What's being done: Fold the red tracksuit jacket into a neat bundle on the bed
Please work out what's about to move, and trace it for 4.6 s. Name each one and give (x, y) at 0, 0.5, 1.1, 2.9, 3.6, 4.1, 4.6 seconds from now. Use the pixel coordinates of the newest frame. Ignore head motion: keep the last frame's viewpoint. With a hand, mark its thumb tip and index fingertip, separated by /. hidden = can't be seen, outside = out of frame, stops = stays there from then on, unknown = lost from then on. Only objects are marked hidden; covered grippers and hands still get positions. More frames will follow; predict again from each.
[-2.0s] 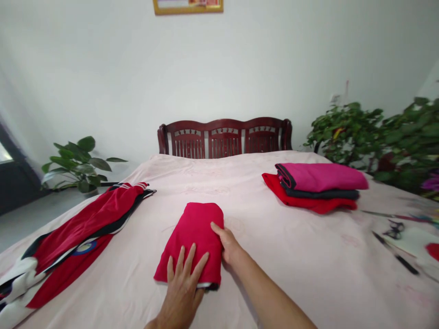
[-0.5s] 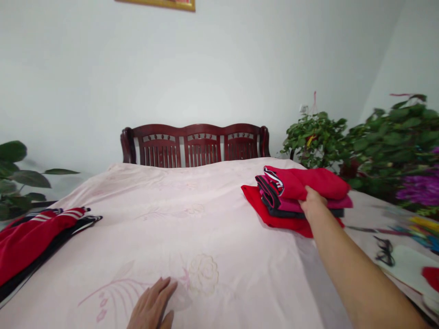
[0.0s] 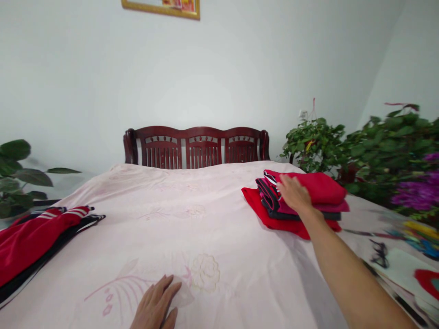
red, navy and white tracksuit jacket: (33, 239) (33, 239) (33, 239) (169, 270) (179, 270) (180, 272) (184, 269)
left hand: (167, 304)/(179, 284) (169, 307)/(181, 283) (167, 327)/(175, 292) (128, 282)/(146, 297) (111, 324)/(121, 297) stops
right hand: (279, 187)/(282, 177) (252, 221)/(251, 208) (218, 284)/(220, 263) unknown

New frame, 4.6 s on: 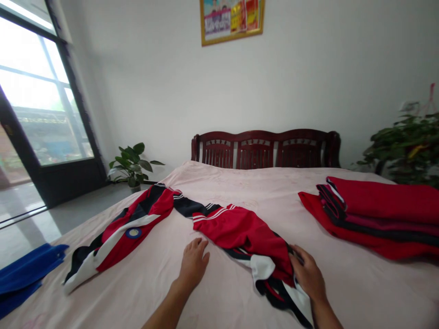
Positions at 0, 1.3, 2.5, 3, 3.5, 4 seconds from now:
red, navy and white tracksuit jacket: (247, 239) (248, 238) (240, 244) (299, 229) (258, 249) (254, 244)
left hand: (205, 253)/(208, 242) (214, 261)/(219, 251) (239, 260)/(230, 231) (277, 233)/(281, 223) unknown
right hand: (290, 251)/(289, 245) (289, 251)/(284, 248) (247, 273)/(236, 259) (306, 244)/(287, 235) (323, 244)/(327, 238) (339, 245)/(337, 237)

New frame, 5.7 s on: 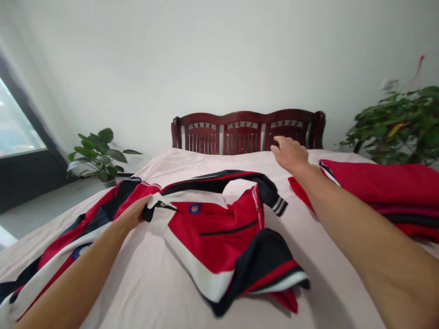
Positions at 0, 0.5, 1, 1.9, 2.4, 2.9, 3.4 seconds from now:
red, navy and white tracksuit jacket: (216, 233) (212, 236) (218, 242) (234, 242) (236, 245) (228, 238) (221, 237)
left hand: (157, 195)/(155, 202) (165, 217)/(163, 217) (152, 258)/(156, 250) (154, 244)/(154, 231) (153, 247)/(149, 234) (147, 253)/(146, 243) (176, 284)/(179, 257)
right hand: (271, 146)/(274, 142) (261, 266)/(255, 239) (354, 264)/(349, 264) unknown

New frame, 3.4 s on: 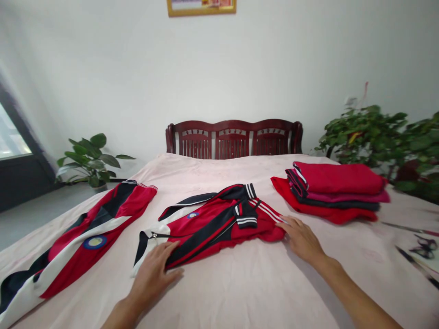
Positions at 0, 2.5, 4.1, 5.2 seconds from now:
red, navy and white tracksuit jacket: (214, 225) (227, 233) (223, 222) (225, 237)
left hand: (178, 262)/(179, 243) (186, 258)/(184, 264) (171, 201)/(170, 203) (166, 245)/(171, 235)
right hand: (293, 236)/(277, 224) (287, 226)/(288, 222) (241, 157)/(248, 152) unknown

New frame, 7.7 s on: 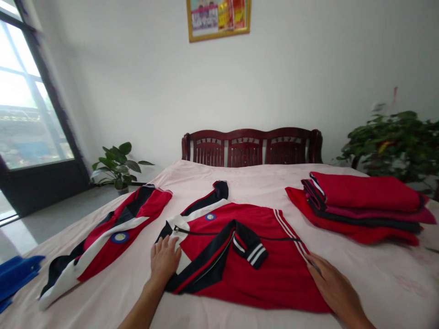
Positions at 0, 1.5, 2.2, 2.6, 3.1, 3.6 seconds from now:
left hand: (177, 247)/(177, 238) (177, 247)/(176, 238) (177, 247)/(176, 238) (176, 247)/(176, 239) (179, 247)/(183, 252) (164, 289)/(177, 267)
right hand: (310, 264)/(304, 256) (310, 265)/(305, 256) (310, 265)/(305, 256) (310, 264)/(304, 256) (313, 265)/(304, 258) (261, 242)/(266, 234)

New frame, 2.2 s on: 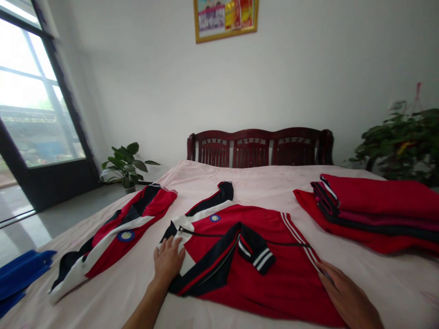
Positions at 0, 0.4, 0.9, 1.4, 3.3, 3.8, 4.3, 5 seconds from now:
red, navy and white tracksuit jacket: (241, 252) (241, 252) (241, 252) (242, 252) (242, 240) (240, 238) stops
left hand: (181, 248)/(180, 239) (180, 248)/(180, 239) (183, 248)/(186, 253) (168, 291)/(180, 269) (200, 242)/(206, 225) (186, 234)/(194, 228) (172, 252)/(179, 252) (186, 245)/(192, 239)
right hand: (321, 274)/(315, 264) (321, 273)/(314, 264) (324, 274)/(314, 265) (267, 247)/(272, 238) (292, 190)/(291, 187) unknown

